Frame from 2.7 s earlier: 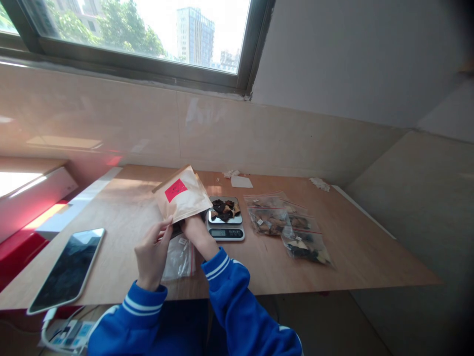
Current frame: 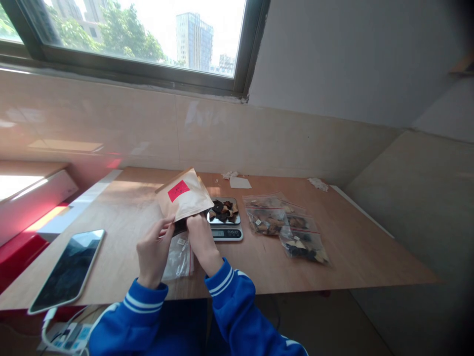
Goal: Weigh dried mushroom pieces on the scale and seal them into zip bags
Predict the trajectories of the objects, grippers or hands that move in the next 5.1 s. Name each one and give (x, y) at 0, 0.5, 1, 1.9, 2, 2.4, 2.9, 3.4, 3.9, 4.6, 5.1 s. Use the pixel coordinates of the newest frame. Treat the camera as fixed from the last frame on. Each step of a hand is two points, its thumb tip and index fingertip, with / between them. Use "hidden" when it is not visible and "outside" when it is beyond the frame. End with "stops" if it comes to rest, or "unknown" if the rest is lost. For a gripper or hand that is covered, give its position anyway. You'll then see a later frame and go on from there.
kraft paper pouch with red label: (184, 197) (180, 193) (181, 194) (192, 195) (192, 196) (184, 184) (183, 176) stops
clear zip bag with red seal: (179, 257) (179, 257) (179, 257) (179, 257) (179, 257) (179, 257) (179, 257) (177, 239) (191, 223) (198, 215) (196, 215)
handful of dried mushroom pieces: (224, 216) (224, 216) (224, 216) (224, 216) (224, 216) (224, 216) (224, 216) (224, 216) (224, 216) (226, 214) (233, 213)
left hand: (174, 224)/(174, 219) (167, 216)/(166, 212) (165, 216)/(164, 212) (179, 194)/(177, 190) (180, 195)/(178, 191) (170, 164)/(162, 158) (173, 198)/(168, 197) (189, 238)/(185, 246) (174, 224)/(175, 237) (189, 208)/(192, 213) (188, 211)/(192, 215)
right hand: (191, 221)/(181, 221) (232, 203)/(229, 202) (235, 198)/(233, 198) (247, 207)/(239, 206) (246, 207)/(239, 206) (253, 214)/(245, 214) (257, 217)/(250, 217) (237, 233)/(229, 235) (217, 224)/(219, 236) (224, 213)/(229, 205) (230, 211)/(231, 211)

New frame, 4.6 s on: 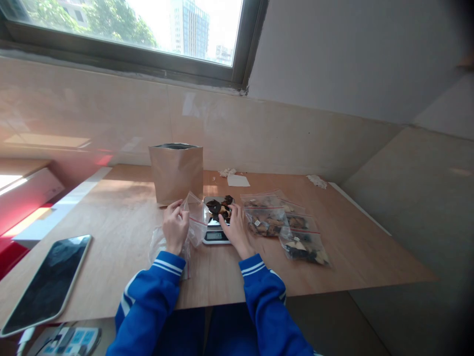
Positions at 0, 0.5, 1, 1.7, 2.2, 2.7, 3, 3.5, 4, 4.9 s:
handful of dried mushroom pieces: (224, 215) (232, 214) (234, 210) (193, 213) (190, 218) (191, 218) (191, 218) (192, 218) hidden hidden
handful of dried mushroom pieces: (219, 205) (219, 205) (219, 205) (219, 205) (218, 206) (224, 208) (225, 206) (217, 196) (194, 215) (186, 218)
left hand: (184, 210)/(188, 215) (183, 213)/(187, 217) (183, 213)/(188, 216) (182, 214)/(187, 211) (181, 214)/(186, 211) (181, 214)/(187, 212) (181, 214)/(186, 212) (182, 214)/(187, 213) (183, 213)/(188, 210) (173, 213)/(179, 209)
right hand: (222, 215)/(227, 206) (228, 212)/(229, 211) (226, 203)/(227, 209) (184, 210)/(186, 207) (225, 210)/(218, 195) (228, 208)/(226, 205) (228, 208)/(227, 208) (216, 197)/(215, 202) (187, 209)/(193, 214) (209, 206)/(211, 208)

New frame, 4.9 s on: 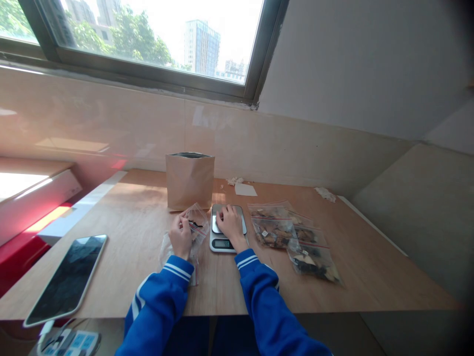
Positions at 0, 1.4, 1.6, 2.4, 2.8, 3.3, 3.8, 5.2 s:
clear zip bag with red seal: (196, 225) hidden (192, 225) (193, 216) (215, 229) (224, 249) stops
right hand: (218, 213)/(219, 215) (196, 194)/(195, 207) (194, 193)/(192, 205) (195, 235)/(206, 211) (232, 224)/(220, 218) (244, 235)/(230, 232) (249, 236)/(243, 242) (252, 240)/(248, 240)

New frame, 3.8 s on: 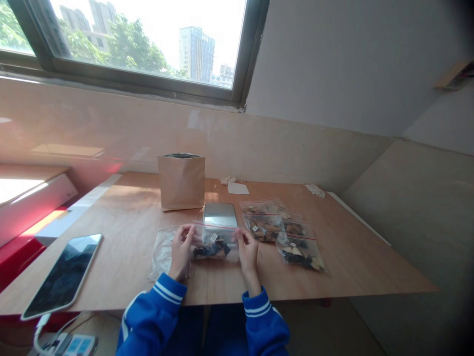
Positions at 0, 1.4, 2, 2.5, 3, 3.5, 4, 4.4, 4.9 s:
left hand: (195, 228)/(195, 229) (198, 232)/(197, 230) (199, 233)/(199, 232) (203, 236)/(203, 234) (202, 237)/(202, 236) (209, 240)/(208, 237) (208, 240)/(208, 238) (209, 239)/(209, 239) (212, 243)/(211, 242)
right hand: (238, 230)/(233, 236) (241, 234)/(238, 234) (238, 234)/(236, 234) (234, 235)/(232, 236) (234, 236)/(233, 238) (230, 239)/(230, 242) (230, 239)/(230, 241) (228, 240)/(228, 243) (225, 243)/(225, 245)

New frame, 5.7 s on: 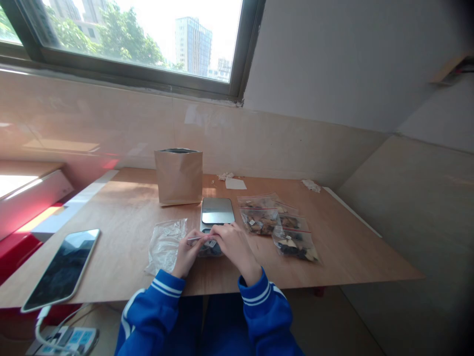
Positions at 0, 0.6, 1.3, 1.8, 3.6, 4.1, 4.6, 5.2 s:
kraft paper pouch with red label: (179, 178) (179, 178) (179, 178) (179, 178) (189, 206) (183, 212) (183, 209) (182, 204)
clear zip bag with red seal: (210, 245) (211, 246) (225, 249) (266, 235) (262, 223) stops
left hand: (208, 236)/(208, 241) (204, 236)/(203, 239) (196, 229)/(209, 240) (200, 232)/(210, 246) (188, 224)/(190, 220) (189, 238)/(191, 232) (186, 230)/(187, 225) (181, 216)/(182, 212)
right hand: (213, 234)/(211, 239) (218, 234)/(219, 241) (248, 228)/(250, 238) (276, 212)/(280, 209) (179, 211)/(178, 209) (176, 220)/(176, 215) (180, 225)/(175, 217) (187, 227)/(186, 215)

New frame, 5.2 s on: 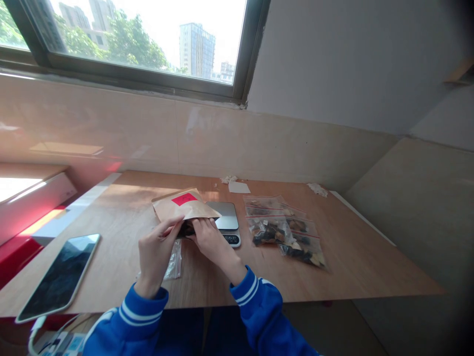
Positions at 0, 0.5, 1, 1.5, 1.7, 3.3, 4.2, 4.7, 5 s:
small bunch of dried mushroom pieces: (190, 229) (223, 211) (223, 212) (226, 213) (225, 213) (221, 214) stops
few dried mushroom pieces: hidden hidden hidden hidden hidden hidden (181, 218) (192, 216) (206, 213)
left hand: (182, 223)/(184, 219) (174, 212)/(175, 208) (173, 214)/(173, 208) (172, 214)/(173, 209) (172, 214)/(173, 209) (173, 221)/(174, 215) (175, 217)/(175, 211) (181, 212)/(183, 208) (179, 210)/(181, 206)
right hand: (188, 234)/(188, 220) (221, 213)/(222, 204) (226, 210)/(223, 203) (230, 214)/(228, 205) (231, 215)/(226, 209) unknown

